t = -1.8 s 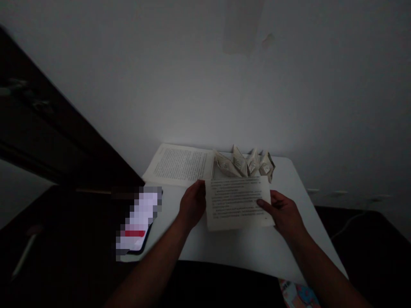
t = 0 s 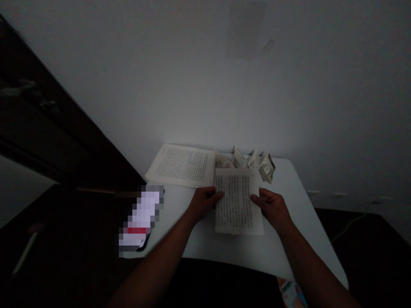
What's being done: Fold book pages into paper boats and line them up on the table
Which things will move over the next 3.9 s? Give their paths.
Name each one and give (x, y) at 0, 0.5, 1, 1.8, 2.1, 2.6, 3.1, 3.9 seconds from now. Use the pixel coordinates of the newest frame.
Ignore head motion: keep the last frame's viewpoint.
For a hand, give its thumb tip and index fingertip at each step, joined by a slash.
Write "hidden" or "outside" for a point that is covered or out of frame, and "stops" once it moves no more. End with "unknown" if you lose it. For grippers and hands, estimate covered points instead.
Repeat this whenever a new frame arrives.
printed book page: (238, 201) (241, 201) (245, 211) (238, 208) (240, 237) (238, 218) stops
left hand: (224, 195)/(221, 201) (223, 198)/(224, 199) (219, 198)/(224, 195) (219, 197)/(221, 188) (230, 208)/(237, 203) (231, 201)/(230, 198) (230, 197)/(227, 203) (229, 197)/(227, 207)
right hand: (253, 197)/(249, 193) (256, 199)/(250, 192) (256, 203)/(254, 196) (265, 200)/(257, 193) (252, 202)/(241, 194) (248, 201)/(248, 192) (247, 202)/(242, 199) (245, 202)/(245, 202)

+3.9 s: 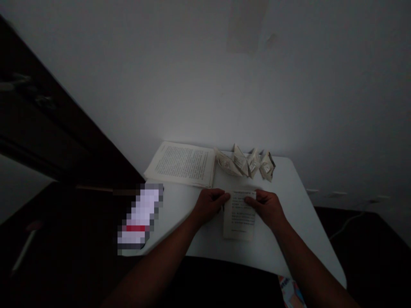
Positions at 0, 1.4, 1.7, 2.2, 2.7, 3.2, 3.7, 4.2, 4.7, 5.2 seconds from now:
left hand: (229, 195)/(227, 205) (229, 198)/(224, 210) (229, 197)/(223, 210) (228, 199)/(222, 211) (226, 196)/(222, 208) (225, 194)/(223, 204) (225, 193)/(222, 202) (224, 193)/(218, 203) stops
right hand: (245, 201)/(245, 200) (253, 198)/(252, 205) (253, 198)/(254, 198) (255, 199)/(257, 199) (254, 198)/(252, 200) (251, 196)/(251, 204) (249, 197)/(251, 211) (249, 198)/(251, 212) stops

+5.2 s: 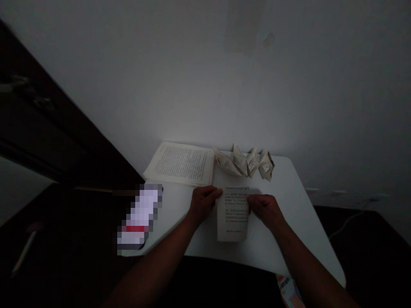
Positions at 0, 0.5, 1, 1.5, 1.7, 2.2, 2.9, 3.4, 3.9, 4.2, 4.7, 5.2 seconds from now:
printed book page: (232, 213) (233, 212) (232, 210) (233, 210) (231, 207) (231, 207) (231, 204) (230, 201) (229, 199) stops
left hand: (222, 191)/(216, 201) (222, 190)/(216, 201) (220, 189)/(216, 199) (219, 188)/(215, 199) (217, 187)/(214, 197) (217, 186)/(216, 196) (215, 185)/(214, 194) (214, 185)/(211, 195) (212, 183)/(209, 194) (211, 183)/(209, 193) stops
right hand: (248, 199)/(250, 214) (246, 200)/(251, 215) (245, 201)/(250, 216) (245, 202)/(247, 217) (245, 204)/(245, 217) stops

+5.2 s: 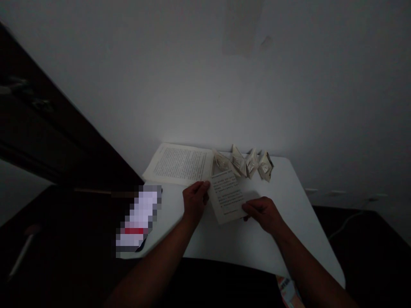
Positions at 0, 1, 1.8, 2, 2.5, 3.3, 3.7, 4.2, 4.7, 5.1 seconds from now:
printed book page: (228, 197) (230, 204) (237, 229) (237, 232) (237, 227) (236, 226) (235, 227) (237, 222) (231, 201) (234, 201)
left hand: (208, 183)/(208, 192) (221, 191)/(220, 197) (237, 203)/(237, 205) (238, 205)/(239, 206) (235, 201)/(236, 203) (230, 201)/(229, 200) (233, 200)/(232, 201) (233, 198)/(234, 199) (219, 186)/(219, 187) (222, 190)/(221, 190)
right hand: (243, 207)/(244, 219) (244, 205)/(247, 216) (240, 203)/(240, 206) (241, 203)/(240, 205) (244, 200)/(245, 203) (242, 200)/(241, 202) (237, 203)/(235, 204) (238, 202)/(237, 203) (247, 194)/(246, 195) (254, 191)/(253, 190)

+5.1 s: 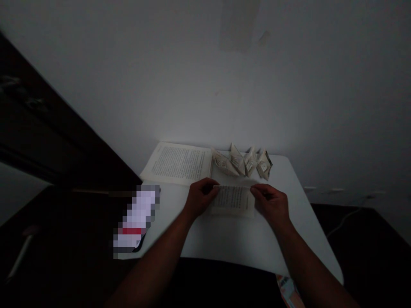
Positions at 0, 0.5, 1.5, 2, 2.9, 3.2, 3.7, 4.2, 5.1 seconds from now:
printed book page: (232, 200) (233, 193) (236, 199) (239, 200) (241, 204) (239, 205) (238, 205) (236, 208) (238, 192)
left hand: (220, 189)/(219, 189) (220, 190)/(217, 190) (226, 192)/(226, 196) (228, 196)/(227, 203) (228, 196)/(229, 200) (226, 194)/(229, 197) (224, 191)/(228, 188) (220, 187)/(223, 183) (227, 194)/(228, 197)
right hand: (252, 190)/(252, 189) (246, 193)/(245, 190) (244, 197)/(241, 194) (247, 193)/(244, 192) (246, 195)/(243, 194) (245, 196)/(242, 194) (243, 198)/(241, 197) (242, 199)/(240, 200) (247, 193)/(245, 192)

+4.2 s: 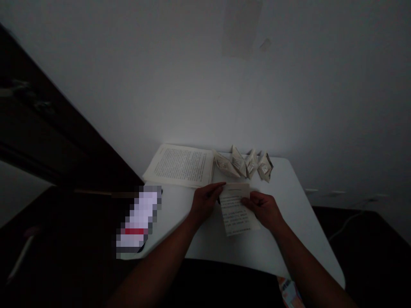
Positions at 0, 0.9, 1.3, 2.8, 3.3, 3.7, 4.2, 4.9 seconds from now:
printed book page: (238, 209) (240, 193) (238, 187) (240, 185) (243, 184) (236, 185) (235, 185) (231, 200)
left hand: (222, 188)/(225, 184) (229, 195)/(230, 198) (230, 194)/(230, 201) (232, 200)/(231, 194) (224, 199)/(224, 191) (224, 193)/(223, 196) (221, 193)/(222, 192) (217, 195)/(217, 192)
right hand: (243, 201)/(241, 201) (249, 194)/(246, 193) (248, 193)/(246, 195) (252, 193)/(247, 196) (251, 193)/(251, 199) (250, 195)/(251, 201) (253, 194)/(253, 199) (248, 198)/(250, 187)

